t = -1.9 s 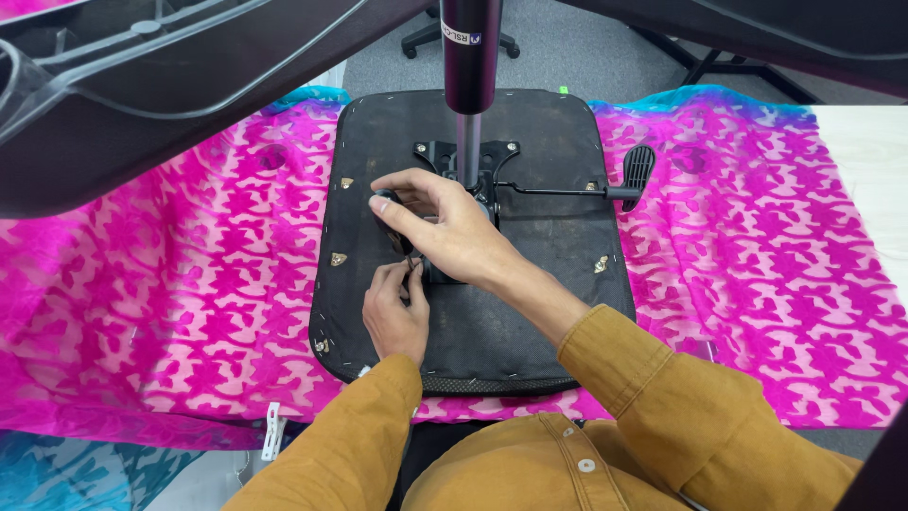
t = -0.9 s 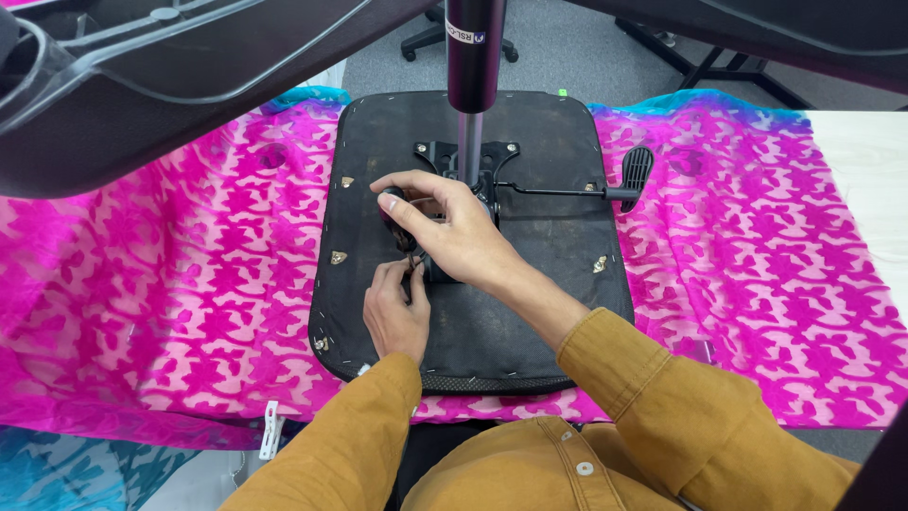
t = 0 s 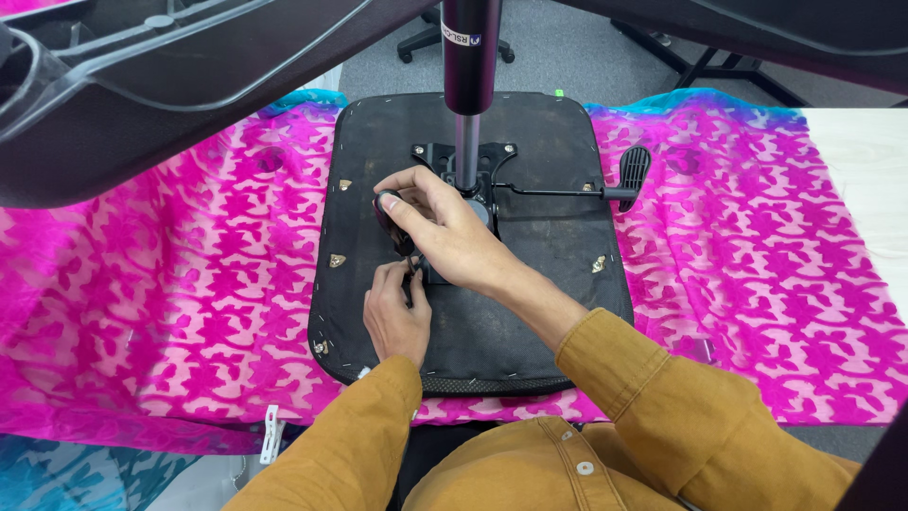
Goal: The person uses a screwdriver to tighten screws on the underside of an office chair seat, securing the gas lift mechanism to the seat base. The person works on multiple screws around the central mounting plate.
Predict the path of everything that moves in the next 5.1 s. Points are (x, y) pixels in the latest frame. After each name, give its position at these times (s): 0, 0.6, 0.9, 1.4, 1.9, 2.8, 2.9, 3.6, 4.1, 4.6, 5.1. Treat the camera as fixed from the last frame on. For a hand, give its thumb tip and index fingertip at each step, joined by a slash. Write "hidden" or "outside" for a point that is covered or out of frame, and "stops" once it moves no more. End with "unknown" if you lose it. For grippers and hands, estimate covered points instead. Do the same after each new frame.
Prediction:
black-handled screwdriver: (400, 233) (396, 241) (395, 238) (395, 238) (390, 224) (398, 227) (398, 228) (407, 209) (408, 213) (409, 217) (419, 232)
left hand: (418, 275)/(414, 264) (418, 275)/(415, 266) (416, 272)/(412, 262) (417, 272)/(413, 262) (416, 270)/(412, 259) (416, 268)/(413, 261) (416, 268)/(414, 262) (416, 270)/(410, 264) (416, 267)/(409, 262) (422, 266)/(416, 261) (401, 257)/(400, 222)
right hand: (387, 201)/(378, 194) (368, 211)/(364, 208) (376, 204)/(360, 197) (379, 199)/(372, 195) (379, 190)/(362, 188) (375, 198)/(373, 195) (374, 200)/(372, 197) (403, 195)/(404, 205) (389, 203)/(400, 207) (379, 207)/(403, 211) (412, 214)/(417, 223)

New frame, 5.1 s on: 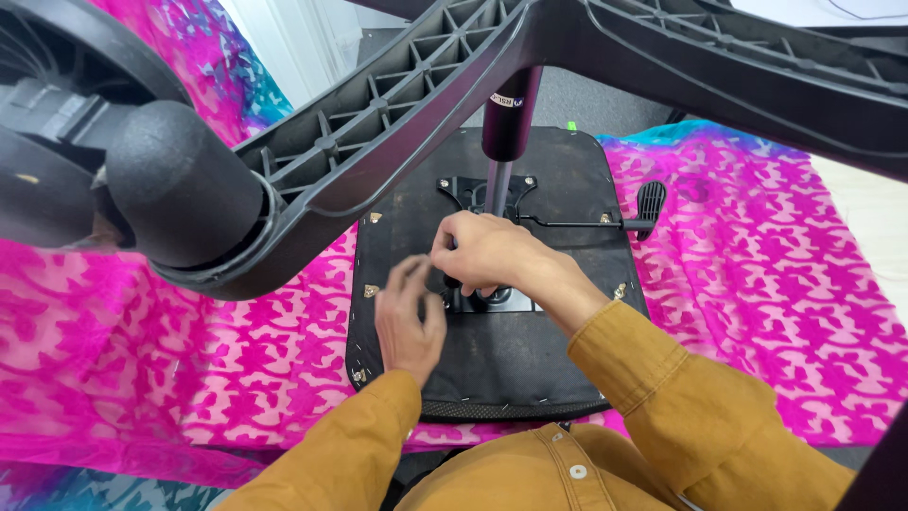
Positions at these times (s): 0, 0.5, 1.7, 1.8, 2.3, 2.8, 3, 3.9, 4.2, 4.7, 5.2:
black-handled screwdriver: (450, 270) (449, 248) (436, 260) (437, 263) (439, 268) (443, 262) (439, 262) (436, 274) (436, 267) (434, 261) (435, 268)
left hand: (430, 291)/(429, 259) (511, 159)/(473, 107) (387, 246)/(394, 244) (411, 296)/(415, 287) (439, 306)/(433, 300) (439, 306)/(431, 303) (439, 308)/(430, 305) (442, 305)/(434, 298) (444, 302)/(437, 298) (442, 304)/(436, 292) (436, 301)/(428, 303)
right hand: (443, 253)/(446, 260) (441, 264)/(452, 264) (433, 271)/(431, 248) (438, 278)/(428, 249) (429, 275)/(425, 259) (439, 274)/(441, 245) (428, 271)/(433, 260) (412, 248)/(416, 249) (419, 234)/(411, 242) (427, 228)/(420, 242) (414, 233)/(410, 229)

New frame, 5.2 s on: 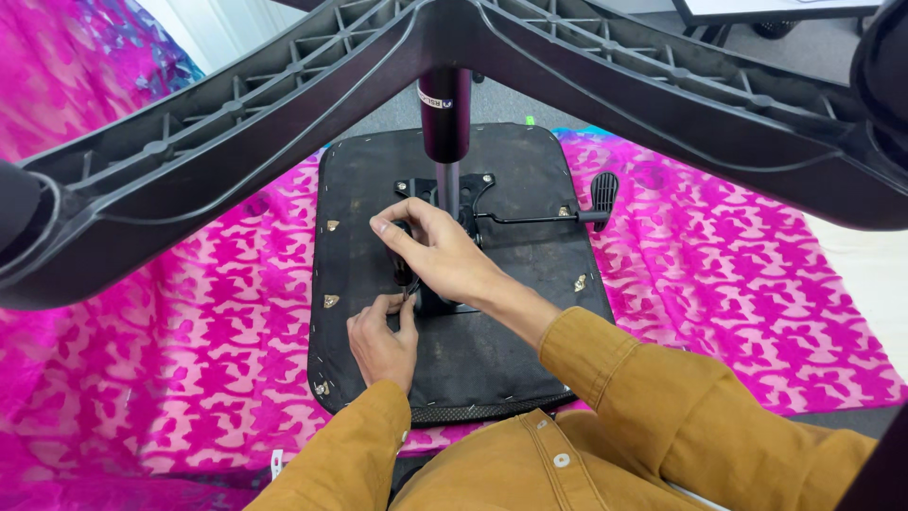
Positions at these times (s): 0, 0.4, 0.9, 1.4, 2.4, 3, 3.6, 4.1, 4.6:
right hand: (378, 229)/(377, 226) (373, 239)/(361, 233) (381, 234)/(375, 231) (383, 228)/(365, 227) (369, 247)/(374, 250) (383, 235)/(383, 235) (381, 244)/(372, 241) (386, 244)/(380, 240) (390, 237)/(380, 243)

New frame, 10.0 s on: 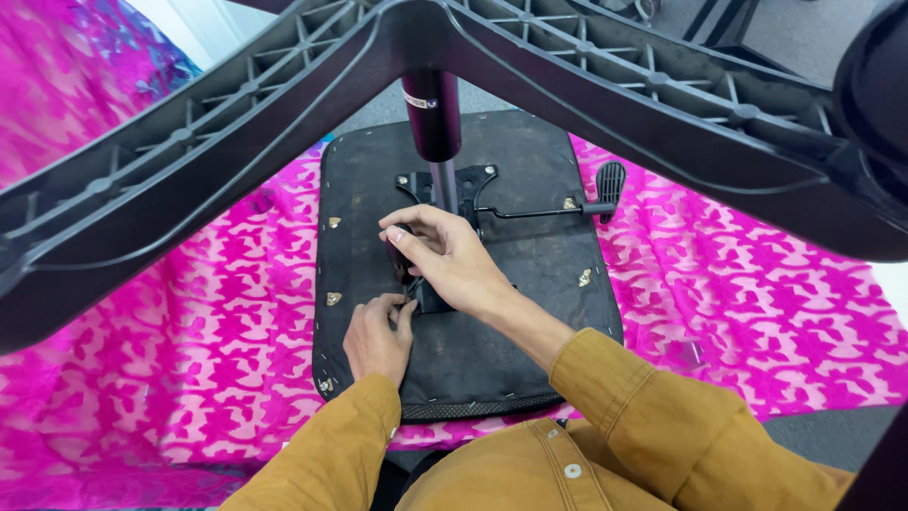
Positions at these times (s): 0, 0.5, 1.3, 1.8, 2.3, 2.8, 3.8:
black-handled screwdriver: (402, 261) (415, 248) (428, 249) (502, 217) (574, 241) (561, 260) (604, 248)
left hand: (413, 305)/(403, 303) (409, 304)/(403, 305) (457, 300)/(447, 297) (488, 298)/(471, 278) (484, 276)/(485, 281) (520, 311)/(504, 296) (548, 325)/(520, 294)
right hand: (393, 234)/(381, 227) (403, 213)/(389, 208) (411, 193)/(395, 213) (463, 161)/(476, 209) (598, 134)/(587, 184) (560, 181)/(559, 228) (594, 186)/(591, 228)

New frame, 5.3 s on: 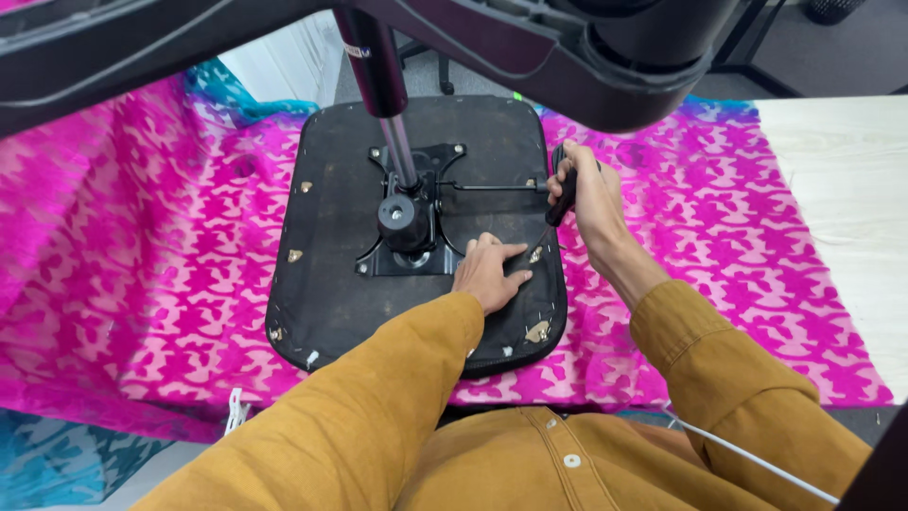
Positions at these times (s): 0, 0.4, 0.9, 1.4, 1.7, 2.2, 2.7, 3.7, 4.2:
black-handled screwdriver: (560, 203) (549, 209) (532, 213) (471, 206) (453, 170) (479, 109) (461, 104) (458, 94) (470, 97)
left hand: (528, 278)/(525, 249) (528, 270)/(527, 252) (526, 278)/(519, 257) (409, 270)/(406, 267) (349, 214)/(339, 208) (382, 67)/(355, 27) (382, 78)/(359, 53) (376, 73)/(363, 83) (387, 93)/(368, 85)
right hand: (570, 142)/(565, 173) (549, 146)/(548, 182) (524, 155)/(525, 187) (453, 139)/(466, 173) (457, 115)/(456, 148) (505, 47)/(498, 68) (470, 46)/(466, 73) (457, 38)/(455, 62) (462, 73)/(479, 91)

